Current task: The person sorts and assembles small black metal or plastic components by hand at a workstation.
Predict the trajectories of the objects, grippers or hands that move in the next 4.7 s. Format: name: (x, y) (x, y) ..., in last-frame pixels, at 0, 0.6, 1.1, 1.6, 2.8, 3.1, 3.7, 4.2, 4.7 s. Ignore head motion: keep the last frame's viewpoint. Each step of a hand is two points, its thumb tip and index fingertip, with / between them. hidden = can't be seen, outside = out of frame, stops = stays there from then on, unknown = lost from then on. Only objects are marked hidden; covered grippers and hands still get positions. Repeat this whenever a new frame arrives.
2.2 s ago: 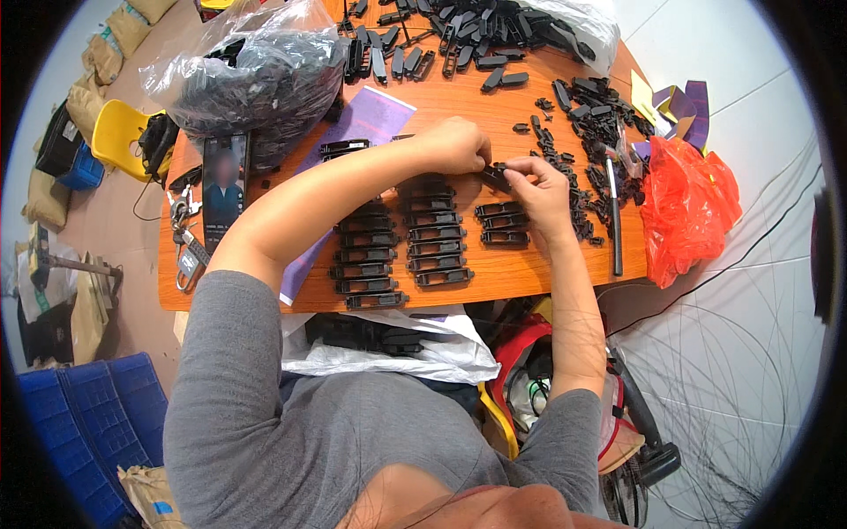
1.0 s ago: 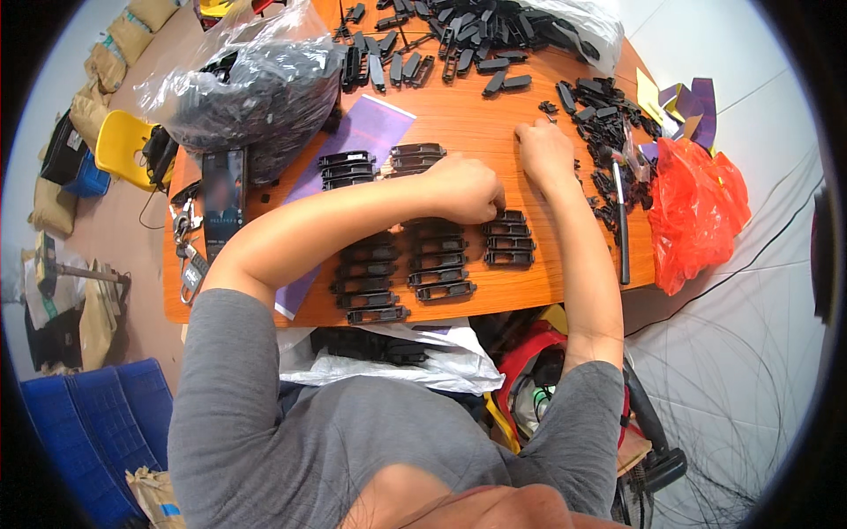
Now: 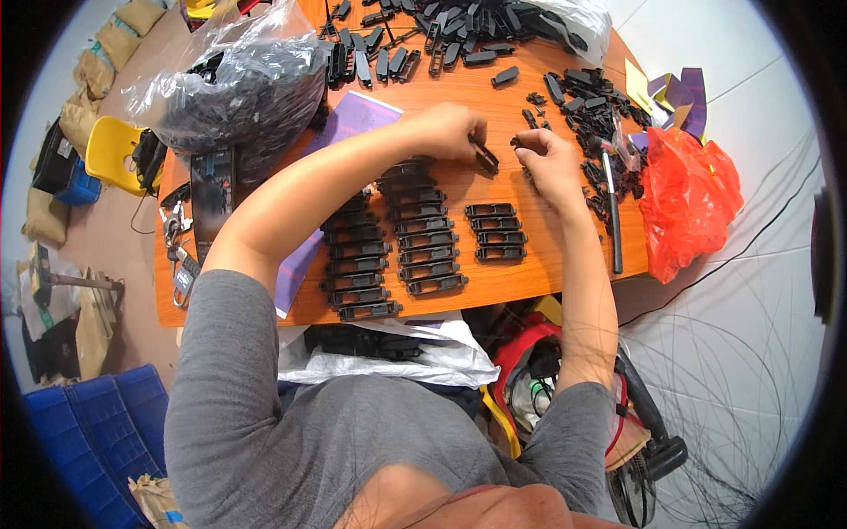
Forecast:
black plastic housing: (484, 157) (472, 162) (473, 160) (478, 198) stops
black plastic housing: (504, 77) (504, 77) (504, 77) (504, 77) (481, 147) (477, 146) (476, 152) (483, 181) (478, 187)
small black plastic clip: (515, 142) (479, 160) hidden hidden hidden hidden hidden hidden hidden
small black plastic clip: hidden hidden hidden (529, 111) (518, 150) (489, 141) hidden hidden hidden
left hand: (473, 162)/(473, 144) (461, 169)/(463, 151) (467, 168)/(471, 151) (488, 152)/(498, 147) (476, 142)/(476, 135) (459, 149)/(465, 135) (456, 154)/(464, 140) (460, 181)/(471, 168) (444, 74)/(443, 69)
right hand: (517, 150)/(517, 139) (487, 159)/(485, 161) (487, 156)/(491, 152) (530, 116)/(537, 109) (524, 147)/(520, 146) (494, 140)/(491, 144) (489, 145)/(496, 144) (536, 136)/(537, 134) (548, 115)/(548, 110)

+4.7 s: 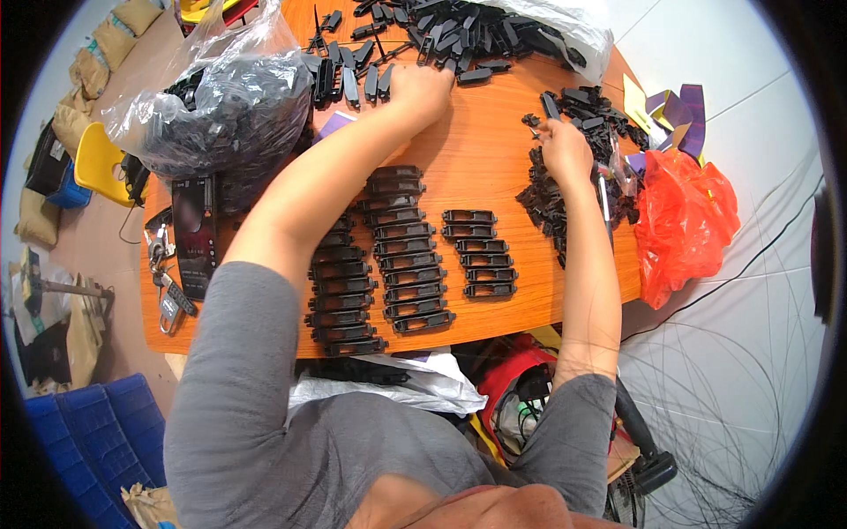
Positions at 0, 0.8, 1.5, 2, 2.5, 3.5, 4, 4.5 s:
black plastic housing: (421, 82) (458, 175) (459, 177) (456, 176) (458, 178) (464, 213) stops
black plastic housing: hidden (469, 126) (469, 126) (469, 126) (469, 126) (480, 117) (462, 176) (463, 175)
small black plastic clip: (537, 132) (492, 166) (489, 163) (471, 171) hidden hidden hidden hidden
small black plastic clip: hidden hidden hidden hidden hidden (523, 121) (491, 144) (468, 166)
left hand: (436, 91)/(436, 86) (436, 177)/(440, 161) (439, 178)/(445, 162) (438, 178)/(447, 166) (438, 180)/(448, 168) (490, 126)/(506, 103) (457, 171)/(460, 136) (441, 177)/(445, 161)
right hand: (544, 136)/(543, 130) (499, 160)/(493, 148) (497, 175)/(496, 170) (479, 177)/(477, 172) (475, 168)/(477, 167) (524, 126)/(526, 118) (499, 140)/(497, 146) (470, 161)/(473, 171)

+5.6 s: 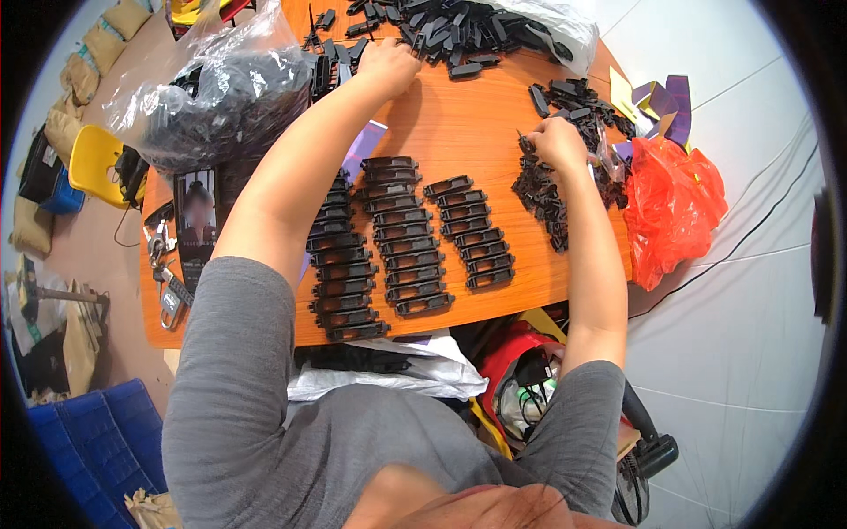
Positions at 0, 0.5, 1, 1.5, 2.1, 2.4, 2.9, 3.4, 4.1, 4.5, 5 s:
black plastic housing: (394, 58) (438, 123) (446, 134) (449, 139) (464, 174) (456, 177) stops
black plastic housing: hidden (385, 74) (385, 74) (385, 74) (385, 74) (378, 70) (426, 111) (453, 144) (454, 148) (452, 163) (452, 163)
black plastic housing: hidden (369, 76) (369, 76) (369, 76) (369, 76) (369, 76) (369, 76) (369, 76) (369, 76) (368, 71) (404, 106)
small black plastic clip: hidden (525, 133) (453, 133) hidden hidden hidden hidden hidden hidden hidden hidden
small black plastic clip: hidden hidden hidden hidden hidden (521, 134) (492, 150) (465, 145) hidden hidden hidden
left hand: (398, 77)/(412, 66) (426, 116)/(438, 106) (435, 145)/(439, 126) (435, 150)/(439, 131) (444, 168)/(454, 164) (386, 73)/(383, 64) (429, 105)/(436, 81) (438, 148)/(440, 127) (438, 156)/(441, 140) (382, 78)/(383, 66) (406, 96)/(423, 84)
right hand: (529, 138)/(539, 138) (531, 138)/(536, 130) (456, 135)/(458, 128) (452, 129)/(451, 129) (530, 152)/(542, 149) (529, 131)/(540, 121) (492, 156)/(501, 156) (471, 147)/(472, 141) (464, 147)/(467, 142) (545, 153)/(546, 148) (541, 139)/(543, 133)

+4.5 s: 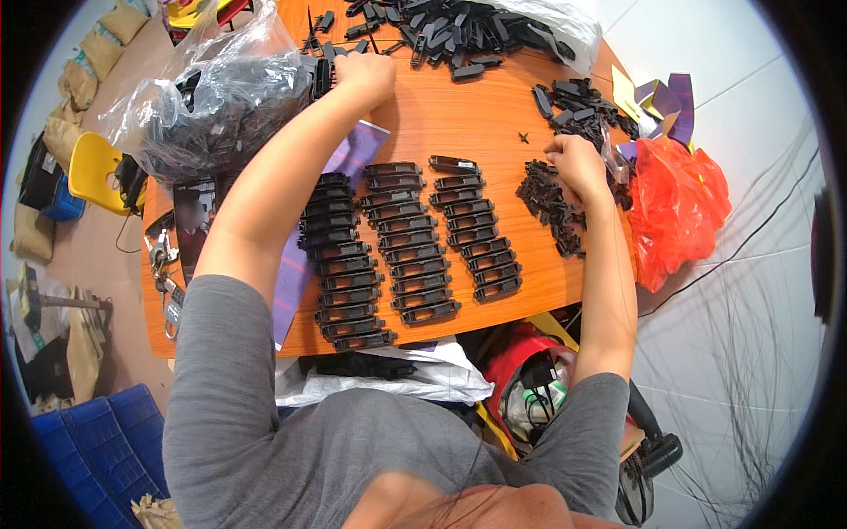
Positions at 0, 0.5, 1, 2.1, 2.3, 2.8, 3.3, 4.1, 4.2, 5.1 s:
black plastic housing: (368, 74) (406, 110) (458, 137) (445, 159) stops
black plastic housing: (349, 84) (349, 84) (349, 84) hidden hidden (357, 76) (445, 104) (446, 139) (442, 137) (428, 149)
small black plastic clip: hidden (541, 139) (468, 132) hidden hidden hidden hidden hidden hidden hidden
small black plastic clip: hidden hidden hidden hidden hidden hidden (497, 147) (454, 136) hidden hidden
left hand: (383, 82)/(383, 69) (408, 99)/(424, 87) (442, 148)/(445, 129) (367, 80)/(364, 72) (372, 81)/(369, 75) (370, 75)/(365, 64) (443, 114)/(436, 87) (433, 147)/(435, 129) (433, 147)/(435, 130) (375, 94)/(368, 85)
right hand: (549, 156)/(549, 151) (544, 142)/(546, 135) (470, 129)/(469, 126) (551, 169)/(550, 163) (554, 167)/(556, 158) (537, 141)/(540, 136) (498, 152)/(502, 149) (455, 138)/(450, 128) (460, 139)/(457, 132) (543, 128)/(544, 130)

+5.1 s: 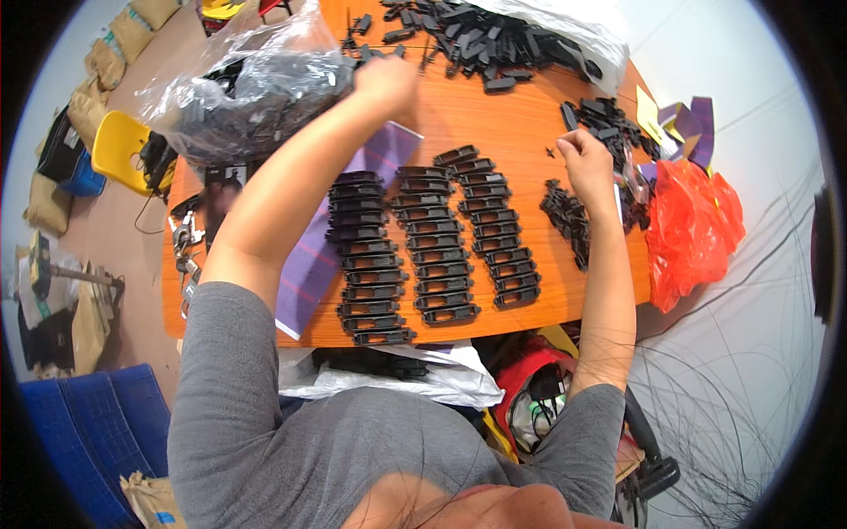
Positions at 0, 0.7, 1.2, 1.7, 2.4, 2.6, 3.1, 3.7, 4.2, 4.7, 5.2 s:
black plastic housing: (386, 77) (459, 99) (448, 124) (447, 127) (409, 148) (414, 161) stops
black plastic housing: hidden hidden hidden hidden hidden hidden (367, 87) (457, 128) (453, 127) (453, 128) (402, 151)
black plastic housing: hidden (364, 84) (364, 84) (364, 84) (364, 84) (364, 84) (396, 91) (397, 86) stops
small black plastic clip: hidden (543, 175) (485, 124) (453, 121) hidden hidden hidden hidden hidden hidden hidden
small black plastic clip: hidden hidden hidden hidden hidden hidden (538, 207) (527, 151) (459, 123) hidden hidden
left hand: (401, 99)/(393, 91) (446, 105)/(459, 76) (433, 131)/(434, 114) (436, 134)/(436, 118) (385, 146)/(396, 138) (389, 147)/(403, 138) (375, 82)/(372, 78) (436, 114)/(438, 105) (437, 137)/(444, 122) (438, 137)/(444, 123) (401, 119)/(408, 117)
right hand: (562, 141)/(562, 143) (551, 178)/(553, 178) (485, 135)/(492, 129) (457, 120)/(456, 117) (461, 148)/(463, 145) (491, 152)/(490, 147) (547, 214)/(544, 198) (527, 151)/(529, 139) (458, 128)/(458, 126) (469, 120)/(468, 121) (560, 126)/(564, 124)

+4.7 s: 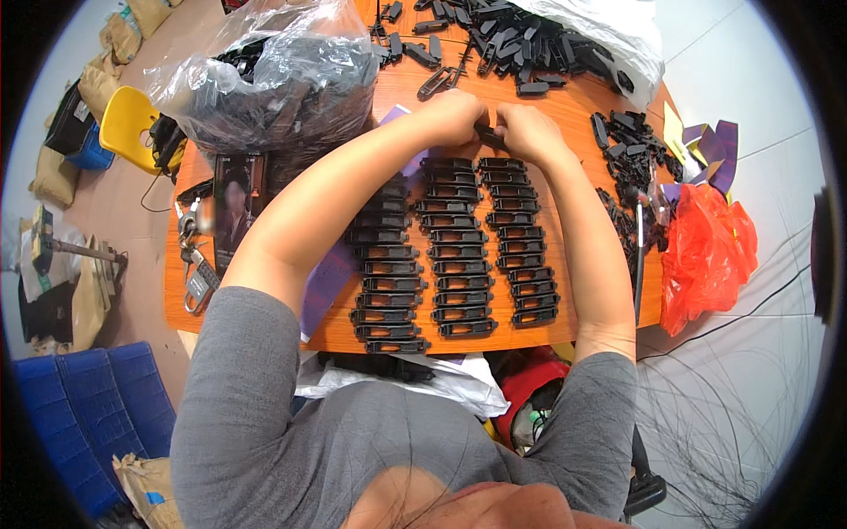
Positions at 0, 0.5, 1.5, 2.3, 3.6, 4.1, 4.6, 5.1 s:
black plastic housing: (490, 136) (436, 155) stops
black plastic housing: (434, 83) (440, 88) (459, 130) (464, 129) (486, 156) stops
black plastic housing: hidden hidden hidden hidden (450, 58) (518, 140) (518, 138) (525, 142)
small black plastic clip: hidden hidden hidden hidden (601, 171) (558, 185) (527, 140) hidden
left hand: (469, 142)/(476, 128) (433, 119)/(440, 118) (441, 137)/(448, 118) (444, 137)/(451, 122) (459, 78)/(472, 62) (533, 118)/(492, 108) (503, 139)/(507, 126) (503, 137)/(509, 126)
right hand: (503, 128)/(502, 129) (594, 145)/(598, 144) (476, 128)/(473, 128) (471, 126)/(475, 125) (599, 178)/(602, 167) (558, 181)/(566, 181) (529, 145)/(529, 142) (532, 145)/(535, 141)

